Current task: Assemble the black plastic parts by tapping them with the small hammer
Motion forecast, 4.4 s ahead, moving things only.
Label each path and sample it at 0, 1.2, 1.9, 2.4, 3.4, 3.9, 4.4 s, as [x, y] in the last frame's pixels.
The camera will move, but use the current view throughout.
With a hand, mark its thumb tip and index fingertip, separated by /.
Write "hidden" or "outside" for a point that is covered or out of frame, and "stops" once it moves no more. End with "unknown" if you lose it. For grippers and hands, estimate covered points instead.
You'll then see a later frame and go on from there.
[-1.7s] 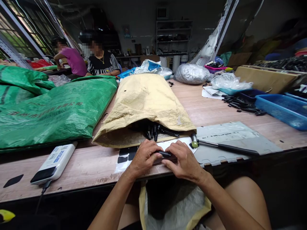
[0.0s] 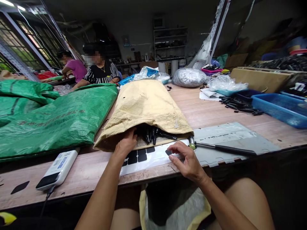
small hammer with yellow-green head and black handle: [221, 148] [220, 158] [197, 167] [218, 161] [230, 154] stops
left hand: [135, 134]/[137, 130] [162, 158]/[163, 154] [162, 158]/[163, 155] [160, 159]/[162, 155] [165, 158]/[162, 155] [163, 158]/[163, 153] [164, 158]/[164, 154]
right hand: [171, 156]/[168, 152] [198, 146]/[195, 144] [173, 155]/[166, 148] [195, 145]/[191, 138] [162, 158]/[163, 157] [160, 161]/[166, 157] [170, 157]/[171, 151]

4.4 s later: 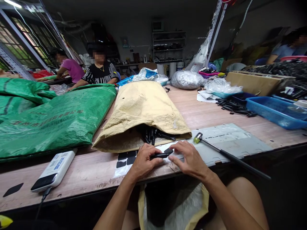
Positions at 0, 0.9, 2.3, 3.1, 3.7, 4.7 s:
small hammer with yellow-green head and black handle: [225, 153] [225, 153] [228, 155] [200, 167] [193, 169] [218, 154]
black plastic pen-shaped part: hidden hidden [139, 138] [158, 157] stops
left hand: [163, 159]/[163, 154] [181, 219]/[191, 221] [142, 141]/[140, 139] [161, 160]/[161, 156] [161, 160]/[161, 158] [158, 160]/[159, 156]
right hand: [169, 157]/[170, 151] [204, 134]/[187, 130] [208, 145]/[207, 141] [181, 156]/[175, 150] [177, 161]/[166, 151] [199, 146]/[195, 142]

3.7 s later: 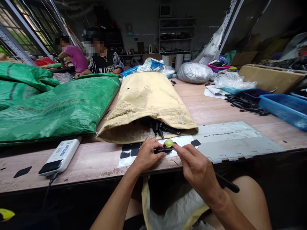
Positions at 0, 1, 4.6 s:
small hammer with yellow-green head and black handle: [201, 165] [226, 151] [225, 151]
left hand: [165, 154]/[166, 151] [163, 153]/[163, 149] [159, 137]/[158, 141]
right hand: [183, 156]/[173, 145] [205, 142]/[201, 138] [205, 143]/[202, 138]

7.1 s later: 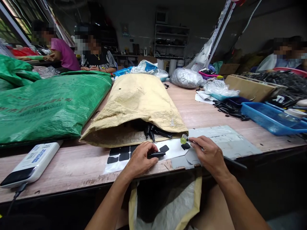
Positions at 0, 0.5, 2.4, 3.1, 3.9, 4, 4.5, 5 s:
small hammer with yellow-green head and black handle: [213, 152] [211, 150] [211, 150] [211, 150] [213, 151] [211, 153] [190, 163] [200, 162]
black plastic pen-shaped part: hidden hidden hidden [147, 140] [158, 152] [159, 152] [154, 153] [159, 152]
right hand: [193, 143]/[189, 139] [192, 143]/[189, 140] [192, 143]/[189, 140] [192, 143]/[189, 140] [196, 141]/[191, 133] [192, 143]/[187, 134] [171, 154]/[161, 147] [179, 151]/[171, 144]

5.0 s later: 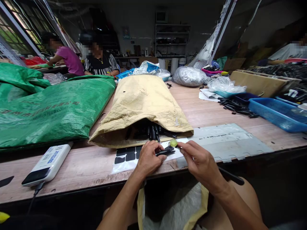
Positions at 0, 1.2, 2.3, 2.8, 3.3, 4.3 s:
small hammer with yellow-green head and black handle: [206, 162] [223, 151] [223, 151] [224, 152] [223, 152] [225, 158]
black plastic pen-shaped part: [165, 152] [166, 151] [184, 187] hidden hidden hidden
left hand: [164, 156]/[164, 152] [166, 151]/[166, 152] [179, 185]/[180, 186] [170, 213]/[173, 214] unknown
right hand: [184, 150]/[176, 144] [201, 141]/[198, 137] [200, 141]/[198, 137] [200, 141]/[198, 137] [200, 141]/[198, 137] [201, 141]/[197, 133]

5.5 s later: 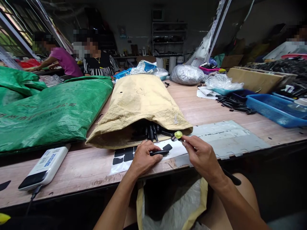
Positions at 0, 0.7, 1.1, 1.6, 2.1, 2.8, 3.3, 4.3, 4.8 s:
small hammer with yellow-green head and black handle: [208, 158] [217, 152] [217, 152] [217, 152] [217, 152] [217, 152] [219, 153] stops
left hand: [161, 155]/[162, 152] [162, 152]/[163, 151] [161, 152]/[164, 153] [160, 152]/[163, 153] [158, 152]/[162, 154] [160, 152]/[163, 150] [161, 155]/[163, 151] [167, 189]/[170, 189] [138, 140]/[137, 139]
right hand: [185, 143]/[179, 137] [169, 155]/[168, 147] [163, 156]/[167, 155] [163, 156]/[168, 155] [162, 154]/[167, 158] [164, 157]/[166, 153] [185, 140]/[186, 139] [193, 138]/[194, 139] [193, 138]/[194, 140]

